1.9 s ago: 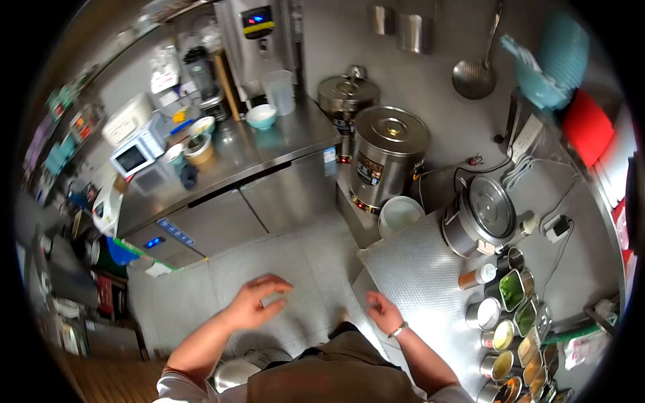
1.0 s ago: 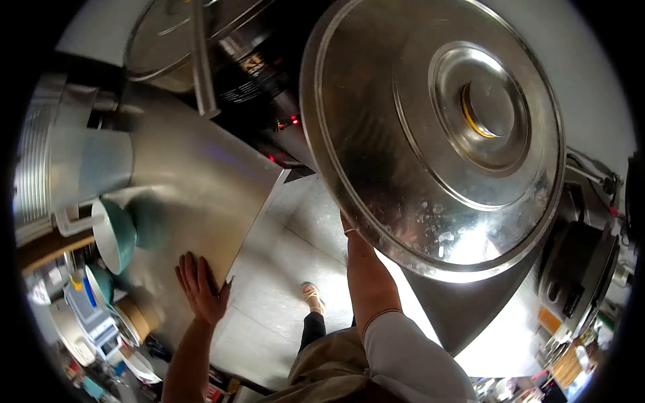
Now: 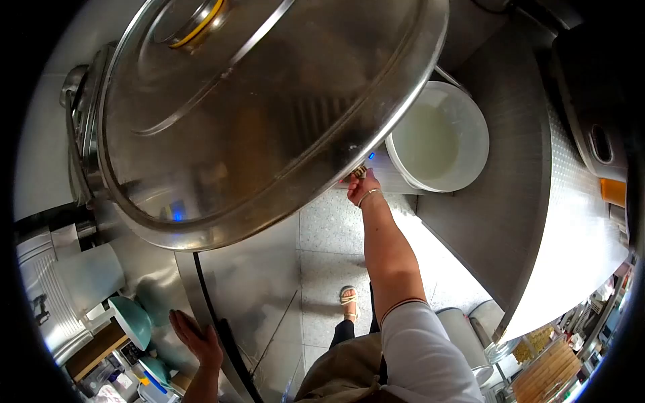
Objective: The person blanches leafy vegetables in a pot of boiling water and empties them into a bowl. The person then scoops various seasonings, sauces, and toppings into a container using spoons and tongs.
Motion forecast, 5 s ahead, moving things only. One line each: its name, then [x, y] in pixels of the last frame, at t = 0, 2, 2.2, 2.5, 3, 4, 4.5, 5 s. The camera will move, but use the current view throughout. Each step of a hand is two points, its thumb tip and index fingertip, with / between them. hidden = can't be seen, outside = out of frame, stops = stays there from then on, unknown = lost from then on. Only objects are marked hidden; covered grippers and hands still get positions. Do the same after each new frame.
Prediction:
steel refrigerator door: [252, 297] hidden hidden [282, 329] [273, 286] [282, 275] [263, 309] outside
teal bowl with white interior: hidden hidden hidden hidden [239, 227] [264, 254] outside outside
bunch of leafy greens: hidden hidden hidden hidden [237, 228] [261, 255] outside outside

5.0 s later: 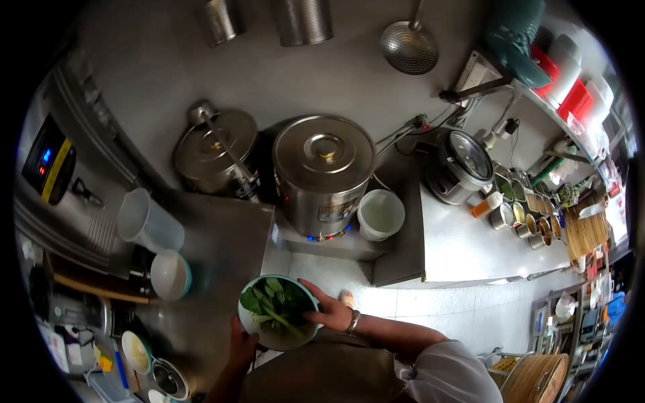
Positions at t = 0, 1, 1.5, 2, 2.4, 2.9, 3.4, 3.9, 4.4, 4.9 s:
large steel pot lid: [324, 153] [335, 144] [397, 195] [383, 198] [385, 192] stops
teal bowl with white interior: [278, 312] [271, 189] [269, 175] [277, 170] [252, 178] [220, 191] [264, 153] [313, 136] [337, 134] [348, 124]
bunch of leafy greens: [278, 305] [264, 190] [262, 176] [269, 172] [251, 180] [220, 198] [259, 160] [310, 139] [342, 134] [344, 134]
large strainer basket with wooden handle: [304, 20] [304, 20] [304, 20] [304, 20] [304, 20] [300, 14] [337, 152] [340, 169] stops
left hand: [255, 336]/[243, 314] [244, 204]/[255, 200] [242, 177]/[258, 178] [250, 176]/[260, 179] [223, 199]/[235, 194] [195, 224]/[205, 213] [234, 165]/[246, 162] [294, 136]/[299, 138] [338, 131]/[324, 120] [347, 138]/[348, 114]
right hand: [307, 317]/[299, 282] [334, 142]/[333, 133] [397, 192]/[398, 187] [383, 195]/[389, 190] [363, 59]/[363, 49] outside [362, 106]/[367, 109] [375, 114]/[380, 105] [326, 149]/[325, 128] [336, 154]/[335, 148]

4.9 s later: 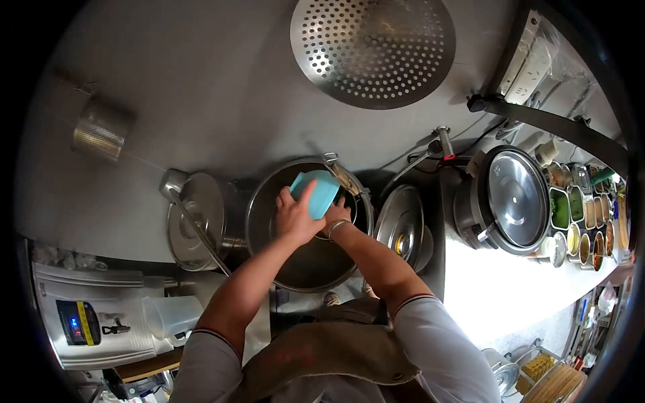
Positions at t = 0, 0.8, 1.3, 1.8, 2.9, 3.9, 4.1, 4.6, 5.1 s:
teal bowl with white interior: [315, 193] [225, 296] [221, 332] [221, 325] hidden hidden [229, 329] stops
bunch of leafy greens: [316, 204] [314, 217] [298, 243] [283, 267] hidden hidden hidden hidden hidden
large strainer basket with wooden handle: [341, 210] [315, 214] [306, 220] [281, 259] hidden hidden hidden hidden hidden
left hand: [317, 218]/[310, 179] [211, 318]/[215, 303] [221, 352]/[224, 338] [230, 338]/[236, 330] [513, 390]/[519, 380] unknown
right hand: [319, 219]/[319, 204] [312, 186]/[319, 173] [325, 197]/[329, 194] [343, 331]/[340, 319] [521, 390]/[517, 375] unknown

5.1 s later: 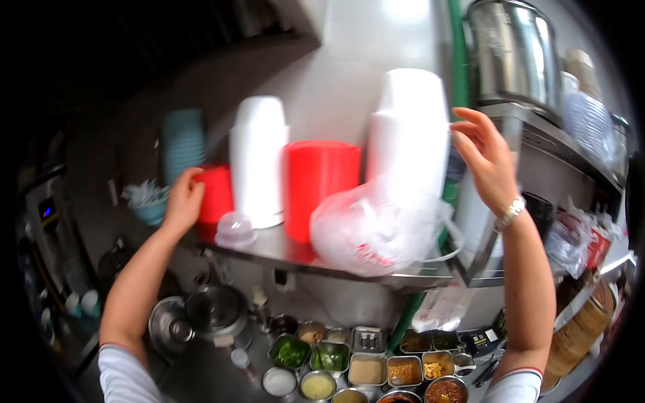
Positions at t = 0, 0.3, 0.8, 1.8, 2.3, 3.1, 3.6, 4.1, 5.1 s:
white plastic takeaway bowl: [413, 94] [411, 93] [414, 77] [296, 330] [254, 402] outside outside stops
small metal seasoning spoon: hidden hidden hidden hidden outside outside [285, 382] [288, 392] [282, 390]
left hand: [205, 184]/[205, 170] [384, 93]/[361, 89] [412, 68]/[396, 77] [309, 214]/[314, 139] [211, 400]/[230, 385] outside [231, 401]/[225, 397] [231, 394]/[228, 391] [229, 396]/[227, 394]
right hand: [459, 134]/[459, 114] [439, 87]/[453, 93] [433, 74]/[445, 80] [429, 171]/[441, 121] outside outside [293, 392]/[292, 388] [306, 398]/[300, 397] [296, 396]/[293, 394]

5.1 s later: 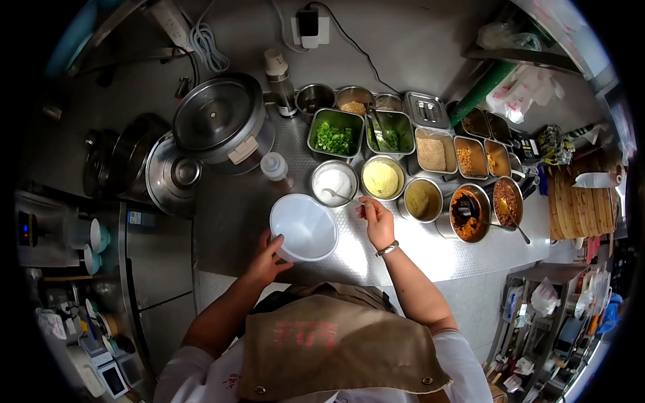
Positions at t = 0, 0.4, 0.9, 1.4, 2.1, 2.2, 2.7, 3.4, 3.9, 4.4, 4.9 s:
white plastic takeaway bowl: [303, 228] [304, 226] [304, 226] [323, 242] [367, 230] [368, 228] [375, 235] [370, 239] [372, 241] [451, 267] [497, 271]
small metal seasoning spoon: [343, 197] [350, 198] [349, 202] [393, 184] [403, 203] [406, 220] [428, 213] [399, 192] [394, 191] hidden hidden
left hand: [280, 237]/[271, 231] [281, 235]/[272, 228] [280, 235]/[272, 228] [298, 247]/[295, 240] [346, 234]/[335, 230] [347, 232]/[336, 228] [357, 238]/[342, 231] [351, 243]/[337, 234] [348, 249]/[343, 242] [445, 289]/[432, 274] [493, 287]/[476, 268]
right hand: [366, 203]/[360, 201] [379, 206]/[370, 203] [383, 212]/[372, 209] [408, 199]/[405, 193] [442, 211]/[430, 209] [455, 217]/[444, 212] [444, 224]/[441, 219] [418, 208]/[416, 201] [517, 250]/[517, 251] [522, 227]/[522, 224] [533, 232]/[530, 230]

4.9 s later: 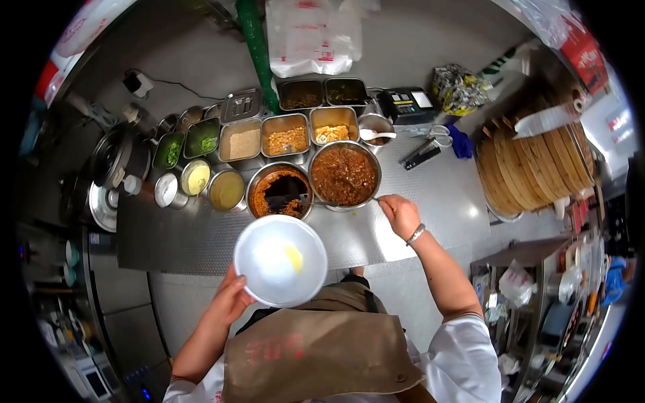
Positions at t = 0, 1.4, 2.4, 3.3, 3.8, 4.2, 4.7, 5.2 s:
white plastic takeaway bowl: [280, 260] [358, 237] [354, 240] [353, 241] [356, 234] [353, 242] stops
long metal sauce spoon: [367, 197] [379, 231] [380, 181] [376, 189] [375, 192] [375, 195] [380, 246] [387, 188]
left hand: [245, 276]/[247, 254] [340, 254]/[336, 252] [338, 262]/[326, 251] [337, 263]/[327, 251] [331, 254]/[332, 245] [332, 256]/[340, 245] [321, 253]/[323, 241] [329, 260]/[324, 243]
right hand: [383, 204]/[382, 203] [414, 233]/[410, 230] [406, 181]/[406, 190] [390, 187]/[387, 189] [397, 192]/[394, 191] [396, 202]/[393, 209] [410, 252]/[404, 254] [416, 195]/[412, 199]

